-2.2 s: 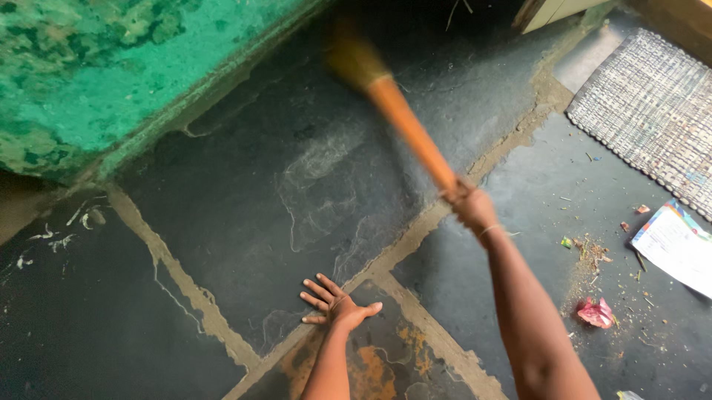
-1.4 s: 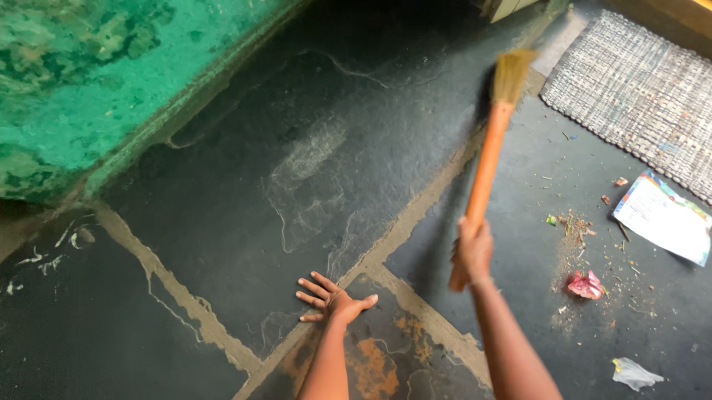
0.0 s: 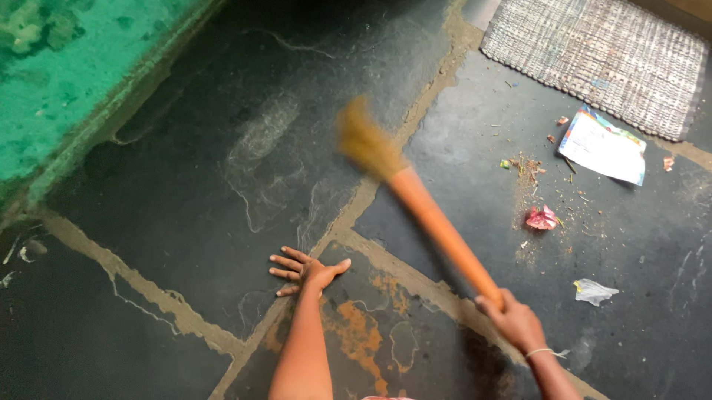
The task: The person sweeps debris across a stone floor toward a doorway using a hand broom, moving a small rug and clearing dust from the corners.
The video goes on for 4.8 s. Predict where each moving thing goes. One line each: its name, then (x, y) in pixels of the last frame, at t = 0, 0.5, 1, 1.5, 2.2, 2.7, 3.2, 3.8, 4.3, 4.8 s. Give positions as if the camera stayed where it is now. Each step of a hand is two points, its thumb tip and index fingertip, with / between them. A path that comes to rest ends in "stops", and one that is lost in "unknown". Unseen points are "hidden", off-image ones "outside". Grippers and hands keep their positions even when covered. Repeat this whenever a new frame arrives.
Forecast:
grass hand broom with orange handle: (432, 218) (413, 284) (476, 265) (546, 235) (553, 221) (528, 250) (600, 197) (539, 333) (616, 377) (663, 353)
crumpled pink-red scrap: (542, 219) (542, 219) (542, 219) (542, 219) (533, 191) (538, 183) stops
small clear plastic scrap: (594, 292) (594, 292) (594, 292) (594, 292) (594, 292) (594, 292) (594, 292) (572, 280) (569, 151) (569, 151)
left hand: (350, 264)/(283, 250) (349, 267)/(279, 252) (342, 272)/(283, 255) (352, 295)/(309, 274) (509, 296)/(481, 277) (528, 303)/(519, 304) (563, 268)/(555, 230) (499, 341)/(523, 322) (569, 373)/(601, 366) (610, 357)/(650, 343)
right hand: (479, 300)/(494, 296) (485, 358)/(501, 348) (544, 365)/(562, 366) (592, 327)/(606, 334) (625, 292)/(636, 291) (601, 318)/(612, 323) (655, 293)/(620, 289) outside outside outside

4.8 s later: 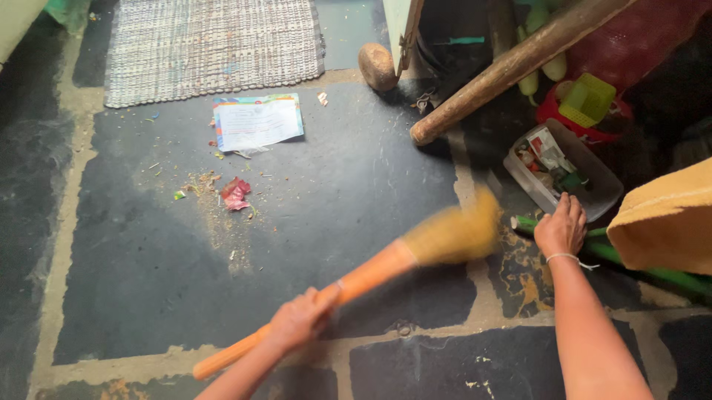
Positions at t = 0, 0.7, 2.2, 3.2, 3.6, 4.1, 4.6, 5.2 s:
grass hand broom with orange handle: (358, 282) (365, 277) (421, 196) (466, 196) (487, 210) (492, 248) (454, 277) (381, 252)
clear plastic tub with packets: (562, 172) (589, 170) (615, 172) stops
left hand: (326, 318)/(339, 285) (338, 307)/(346, 278) (417, 236)/(408, 208) (408, 285)/(369, 233) (406, 286)/(369, 234) (396, 276)/(369, 235) (350, 250)/(325, 234) (332, 242)/(313, 232)
right hand: (546, 210)/(565, 190) (589, 192)/(636, 179) (499, 246)/(496, 239) (476, 258)/(494, 234) (498, 270)/(516, 247) (485, 311)/(509, 290) (454, 358)/(473, 335) (391, 327)/(402, 306)

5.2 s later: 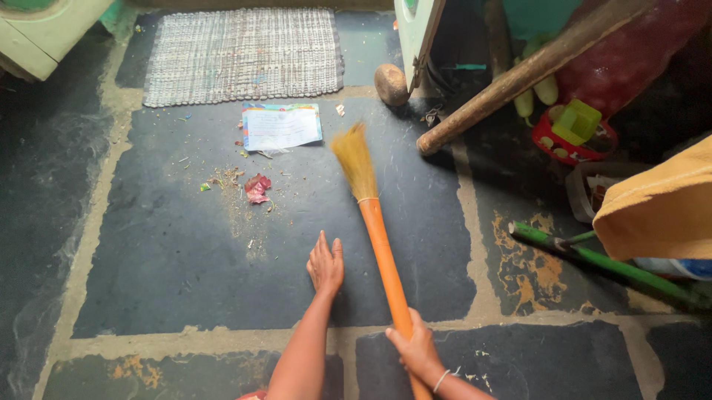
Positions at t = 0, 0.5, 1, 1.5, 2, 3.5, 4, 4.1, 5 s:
grass hand broom with orange handle: (384, 253) (391, 236) (401, 238) (402, 296) (440, 297) (322, 308) (331, 252) (282, 286) (261, 248)
paper sheet with colorful border: (281, 127) (281, 127) (281, 127) (281, 127) (281, 127) (281, 127) (293, 118) stops
crumpled pink-red scrap: (257, 189) (257, 189) (257, 189) (257, 189) (257, 189) (257, 189) (327, 125) (325, 134) (329, 137)
left hand: (338, 243)/(320, 233) (335, 242)/(322, 233) (329, 236)/(320, 232) (251, 182)/(269, 180) (191, 189)/(208, 187) (197, 310)/(165, 290) (208, 332)/(164, 307) stops
right hand: (389, 325)/(401, 307) (385, 303)/(392, 293) (398, 308)/(400, 298) (457, 347)/(456, 328) (504, 332)/(507, 318) (376, 326)/(386, 308) (365, 311)/(383, 307) (336, 335)/(352, 322) (297, 286)/(317, 277)

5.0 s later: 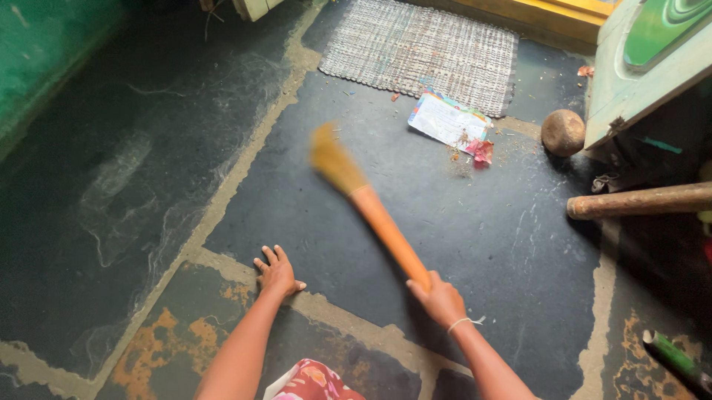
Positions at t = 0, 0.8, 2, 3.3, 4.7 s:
grass hand broom with orange handle: (387, 231) (346, 219) (276, 189) (230, 135) (349, 72)
left hand: (304, 287)/(274, 246) (304, 287)/(274, 246) (298, 205)/(237, 213) (301, 209)/(238, 213) (298, 200)/(234, 208)
right hand: (410, 282)/(427, 282) (369, 281)/(387, 278) (317, 228)/(337, 221) (285, 180)/(280, 151) (358, 110)/(370, 114)

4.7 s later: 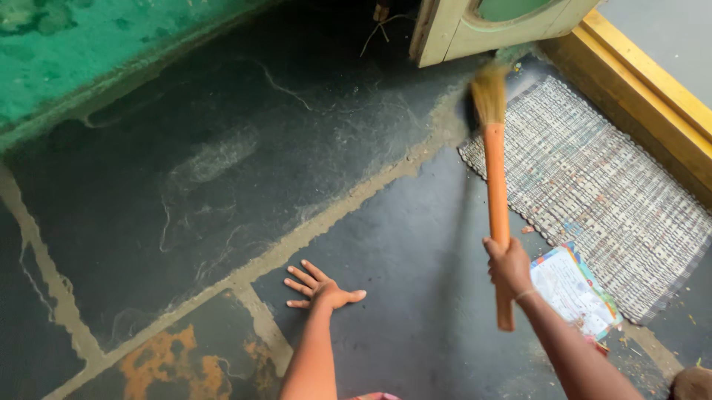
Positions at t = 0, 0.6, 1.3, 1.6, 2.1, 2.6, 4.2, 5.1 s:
grass hand broom with orange handle: (497, 189) (464, 211) (481, 207) (442, 233) (447, 217) (457, 217) (480, 221) (475, 326)
small woven rug: (587, 194) (587, 194) (587, 194) (587, 194) (594, 182) (586, 194) outside outside
left hand: (364, 293)/(301, 262) (372, 298)/(332, 258) (388, 301)/(382, 260) (430, 211)/(418, 204) (560, 194)/(555, 192) (565, 219)/(560, 206) outside (470, 326)/(463, 322)
right hand: (482, 240)/(493, 245) (487, 275)/(495, 272) (498, 271)/(506, 274) (496, 287)/(510, 280) (483, 298)/(498, 299) (488, 304)/(503, 309) (490, 289)/(506, 295) (491, 361)/(514, 358)

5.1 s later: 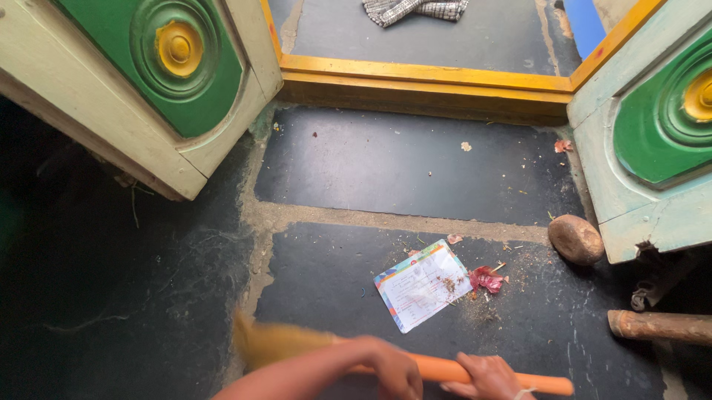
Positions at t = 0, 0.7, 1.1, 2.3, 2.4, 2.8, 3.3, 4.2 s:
grass hand broom with orange handle: (417, 367) (430, 285) (429, 267) (377, 240) (380, 233) (343, 226) (341, 207) (317, 242)
paper sheet with colorful border: (423, 284) (502, 160) (496, 162) stops
small clear plastic scrap: hidden (417, 228) (270, 251) stops
left hand: (405, 388)/(402, 384) (273, 275)/(242, 259) (277, 308)/(243, 289) (282, 326)/(241, 294) stops
right hand: (449, 384)/(461, 358) (470, 337)/(491, 330) (457, 317)/(482, 316) (384, 279)/(403, 279) (384, 277)/(400, 279) (353, 262)/(369, 251) (335, 237)/(343, 236) (323, 284)/(335, 275)

